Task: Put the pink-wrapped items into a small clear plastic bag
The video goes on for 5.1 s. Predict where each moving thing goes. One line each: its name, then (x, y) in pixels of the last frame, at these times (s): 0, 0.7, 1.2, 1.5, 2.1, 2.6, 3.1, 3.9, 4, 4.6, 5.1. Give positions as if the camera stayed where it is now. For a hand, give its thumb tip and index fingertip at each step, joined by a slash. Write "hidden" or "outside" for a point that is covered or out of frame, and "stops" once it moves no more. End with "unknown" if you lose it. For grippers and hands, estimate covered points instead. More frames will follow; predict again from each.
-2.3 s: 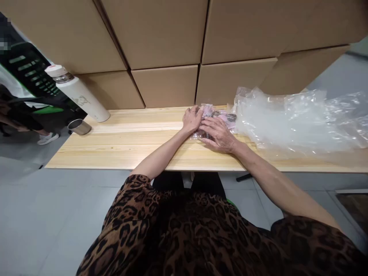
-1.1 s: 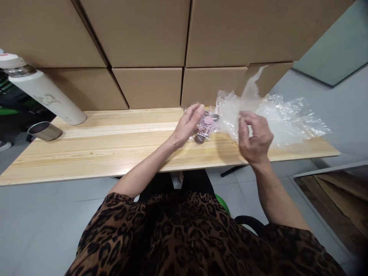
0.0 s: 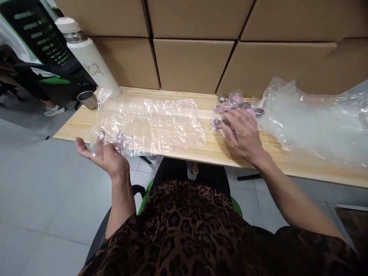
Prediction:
clear plastic bag: (151, 126) (178, 128) (188, 126) (201, 125) (196, 125) (199, 126) stops
small bunch of pink-wrapped items: (114, 141) (148, 142) (153, 142) (173, 141) (226, 137) (282, 133) (230, 142) (229, 142) (227, 141) (219, 147) (220, 150)
left hand: (113, 143)/(80, 138) (149, 139)/(135, 127) (152, 136)/(146, 125) (162, 135)/(150, 120) (223, 161)/(223, 147) (255, 152)/(251, 137) (234, 140)/(232, 135) (219, 132)/(225, 130) (217, 132)/(223, 130) (228, 150)/(220, 140) (226, 151)/(220, 142)
right hand: (220, 127)/(218, 115) (218, 142)/(211, 130) (229, 149)/(220, 146) (245, 144)/(244, 127) (273, 138)/(264, 127) (291, 129)/(299, 121) (263, 134)/(262, 133) (239, 140)/(241, 138) (232, 140)/(238, 138) (225, 154)/(232, 150) (224, 158)/(228, 144)

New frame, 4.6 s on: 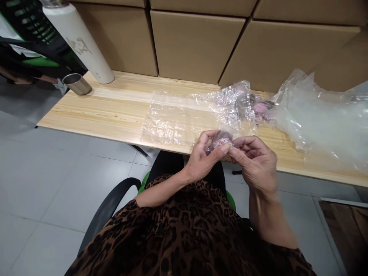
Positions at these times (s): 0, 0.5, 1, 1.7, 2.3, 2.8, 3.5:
clear plastic bag: (198, 117) (198, 117) (198, 117) (198, 117) (198, 117) (210, 121) (237, 131)
small bunch of pink-wrapped items: (220, 142) (221, 145) (222, 145) (226, 148) (221, 148) (240, 130) (209, 125)
left hand: (231, 145)/(221, 133) (228, 146)/(221, 136) (224, 141)/(223, 140) (227, 149)/(230, 146) (217, 149)/(222, 149) (194, 141)/(187, 119) (173, 133)/(167, 133)
right hand: (226, 149)/(233, 145) (225, 153)/(229, 139) (223, 149)/(222, 142) (226, 153)/(225, 135) (216, 154)/(222, 154) (236, 124)/(241, 132) (206, 118)/(212, 122)

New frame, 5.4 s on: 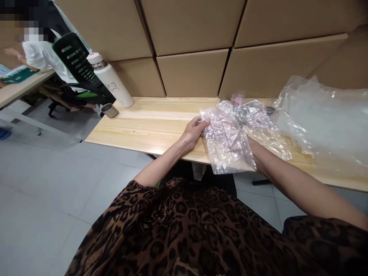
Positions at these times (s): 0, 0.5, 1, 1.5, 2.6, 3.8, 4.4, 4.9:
clear plastic bag: (239, 136) (235, 138) (236, 126) (225, 132) (213, 120) (199, 118) (212, 149) (209, 157)
small bunch of pink-wrapped items: hidden hidden (204, 132) (208, 126) (195, 123) (191, 112) hidden hidden
left hand: (213, 117)/(208, 122) (208, 121)/(206, 122) (205, 119)/(204, 121) (208, 119)/(209, 120) (182, 113)/(197, 114) (195, 106)/(189, 103) (211, 171)/(220, 162) (210, 187)/(217, 196)

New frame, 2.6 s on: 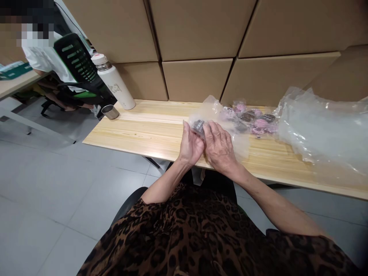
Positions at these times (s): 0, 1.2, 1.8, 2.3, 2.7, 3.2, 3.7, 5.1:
clear plastic bag: (217, 125) (204, 123) (219, 154) (217, 163) (216, 163) (197, 111) (216, 127) hidden
small bunch of pink-wrapped items: (199, 127) (197, 116) hidden hidden hidden (179, 110) (201, 129) hidden
left hand: (187, 117)/(202, 119) (201, 110)/(195, 107) (220, 177)/(228, 168) (217, 194)/(225, 204) (214, 192)/(222, 193) (169, 103)/(174, 94) (191, 123)/(200, 116) unknown
right hand: (207, 145)/(201, 125) (217, 144)/(221, 141) (216, 127)/(205, 140) (205, 154)/(200, 153) unknown

